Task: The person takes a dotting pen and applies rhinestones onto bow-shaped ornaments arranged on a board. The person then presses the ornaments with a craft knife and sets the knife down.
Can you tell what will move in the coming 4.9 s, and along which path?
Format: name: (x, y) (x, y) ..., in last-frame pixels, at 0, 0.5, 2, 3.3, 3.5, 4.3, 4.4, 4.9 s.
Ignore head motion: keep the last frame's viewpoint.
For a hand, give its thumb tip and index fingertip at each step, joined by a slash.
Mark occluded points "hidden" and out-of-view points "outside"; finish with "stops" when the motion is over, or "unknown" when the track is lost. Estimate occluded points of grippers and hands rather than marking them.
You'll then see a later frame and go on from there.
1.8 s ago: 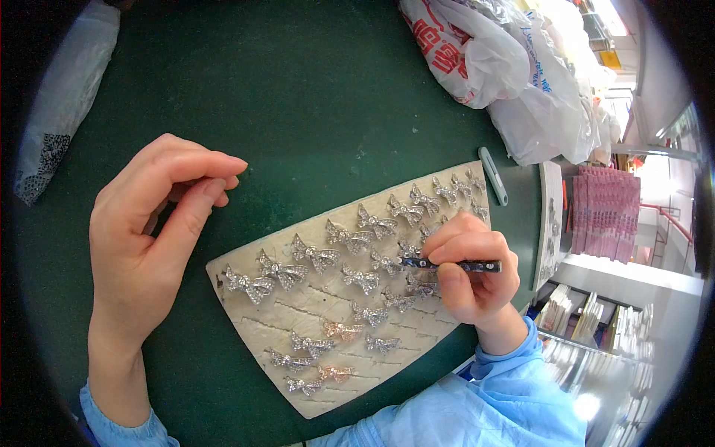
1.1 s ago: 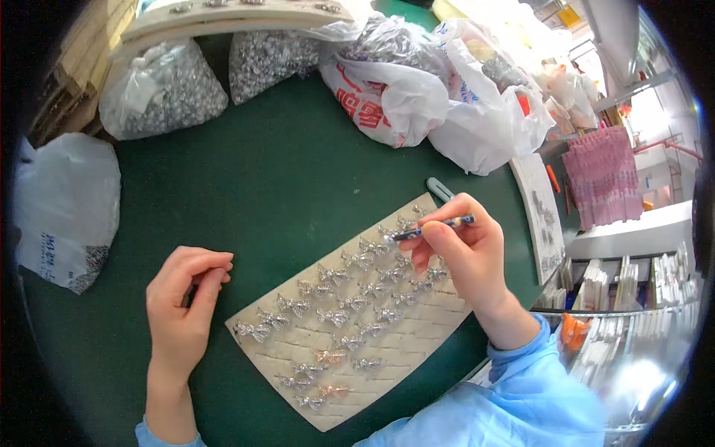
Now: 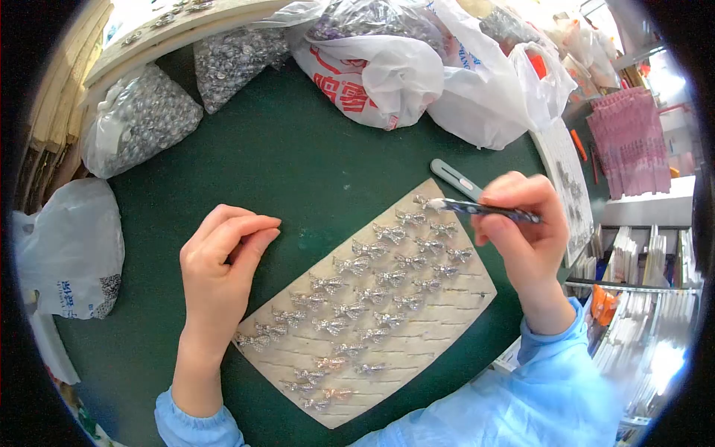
dark patterned dotting pen with white tip: (483, 209) (549, 220) (517, 268) (464, 400) (432, 410) (432, 351) (423, 353) (401, 349)
left hand: (269, 232)/(270, 224) (268, 231)/(269, 225) (283, 249)/(282, 238) (210, 339)/(219, 349) (226, 354)/(228, 351) (231, 359)/(233, 352) stops
right hand: (477, 226)/(491, 199) (540, 232)/(557, 216) (500, 284)/(510, 269) (462, 430)/(451, 428) (437, 431)/(430, 418) (418, 356)/(422, 351) (409, 359)/(412, 348) (387, 348)/(383, 346)

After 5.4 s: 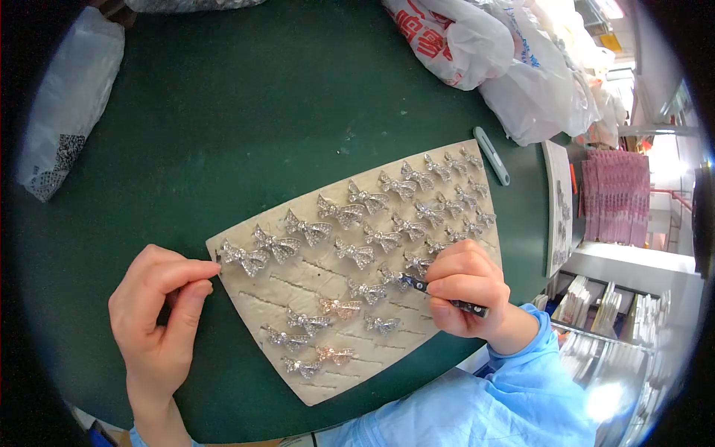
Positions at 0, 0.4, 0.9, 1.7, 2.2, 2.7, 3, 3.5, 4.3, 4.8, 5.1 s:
dark patterned dotting pen with white tip: (440, 294) (440, 295) (444, 293) (441, 294) (439, 297) (490, 302) (498, 271) (543, 258) (445, 291) stops
right hand: (415, 294)/(431, 282) (415, 292)/(432, 281) (421, 293)/(429, 286) (419, 292)/(429, 283) (416, 297)/(425, 290) (460, 306)/(475, 300) (477, 277)/(507, 250) (528, 274)/(522, 240) (419, 288)/(429, 275) (416, 287)/(425, 275) (421, 285)/(430, 274)

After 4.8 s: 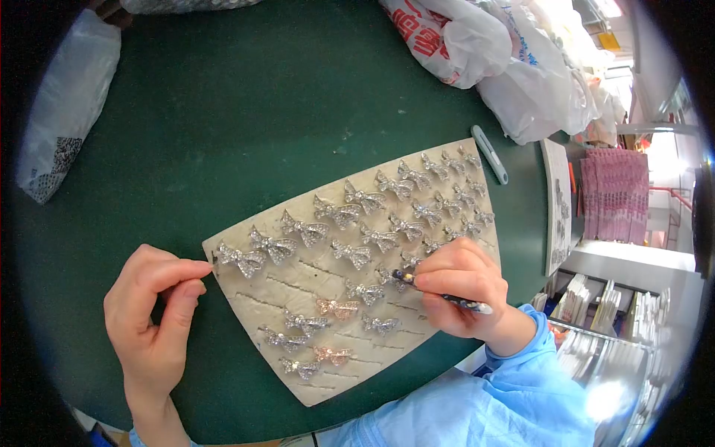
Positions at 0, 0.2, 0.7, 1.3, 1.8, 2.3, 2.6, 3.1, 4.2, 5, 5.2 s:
dark patterned dotting pen with white tip: (440, 292) (443, 292) (436, 295) (435, 297) (546, 291) (572, 311) (579, 314) (572, 289) (556, 283) (566, 280) (557, 278)
left hand: (195, 283)/(198, 270) (195, 283)/(197, 270) (194, 283)/(198, 270) (195, 282)/(197, 271) (190, 278)/(196, 268) (184, 274)/(190, 266) (197, 286)/(187, 283) (186, 276)/(191, 265) (175, 282)/(183, 287) outside outside
right hand: (414, 287)/(422, 276) (419, 286)/(428, 275) (423, 286)/(420, 279) (418, 291)/(417, 281) (518, 294)/(546, 288) (549, 334)/(566, 308) (558, 330)/(567, 305) (550, 296)/(561, 279) (547, 301)/(555, 283) (554, 317)/(546, 286) (544, 314)/(535, 284)

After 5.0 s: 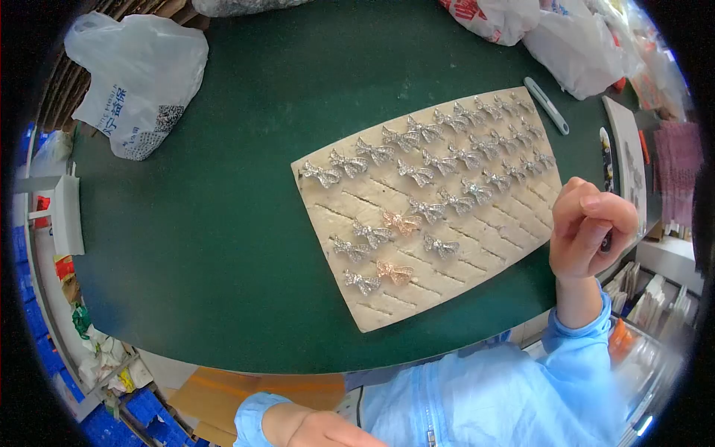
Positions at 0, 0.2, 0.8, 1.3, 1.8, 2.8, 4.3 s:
dark patterned dotting pen with white tip: (608, 188) (598, 185) (577, 187) (570, 186) (563, 185) (560, 186) (566, 185)
left hand: outside outside (296, 280)/(312, 268) (315, 284)/(332, 263) (301, 267)/(335, 240) (302, 281)/(328, 267) unknown
right hand: (602, 232)/(589, 196) (591, 226)/(579, 194) (621, 259)/(582, 182) (594, 234)/(570, 187) (589, 224)/(560, 186) (590, 221)/(556, 189) (594, 206)/(563, 178)

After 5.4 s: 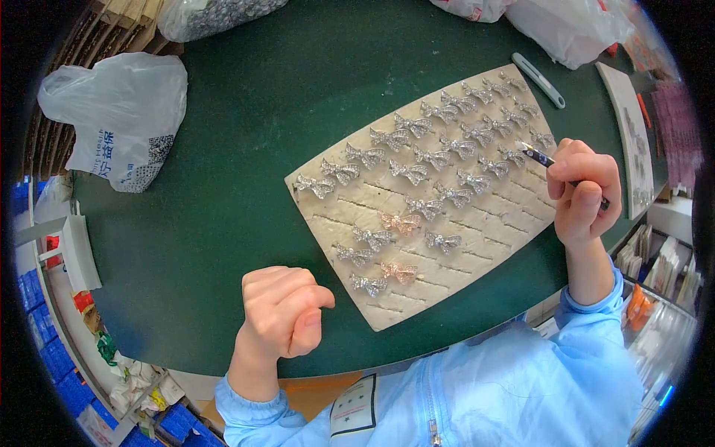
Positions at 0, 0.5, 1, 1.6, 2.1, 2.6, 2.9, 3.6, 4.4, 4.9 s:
dark patterned dotting pen with white tip: (564, 173) (564, 174) (563, 175) (562, 179) (561, 181) (568, 162) (579, 148) (576, 209) (512, 255) (517, 259)

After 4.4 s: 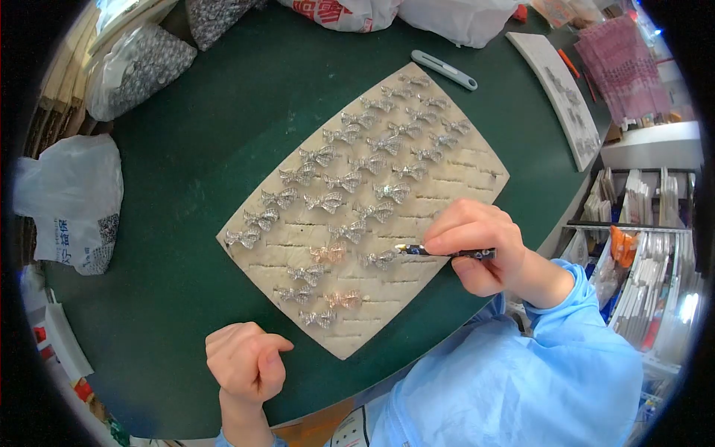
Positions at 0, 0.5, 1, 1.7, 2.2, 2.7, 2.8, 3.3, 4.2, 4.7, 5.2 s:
dark patterned dotting pen with white tip: (446, 251) (452, 254) (452, 269) (444, 277) (447, 275) (442, 271) (444, 268) (448, 261) (459, 254) (511, 101) (500, 121)
left hand: (272, 338)/(279, 347) (269, 337)/(277, 345) (265, 337)/(277, 345) (265, 335)/(277, 342) (264, 336)/(276, 343) (269, 338)/(279, 344) (268, 337)/(279, 344) (272, 337)/(280, 345) (256, 333)/(266, 342) (205, 306)/(236, 323) (198, 298)/(232, 322)
right hand: (446, 256)/(435, 245) (449, 258)/(440, 246) (446, 269)/(438, 261) (446, 272)/(433, 267) (446, 268)/(433, 265) (440, 268)/(432, 263) (443, 266)/(433, 260) (442, 262)/(435, 253) (453, 253)/(450, 243) (517, 116)/(512, 95) (500, 135)/(498, 108)

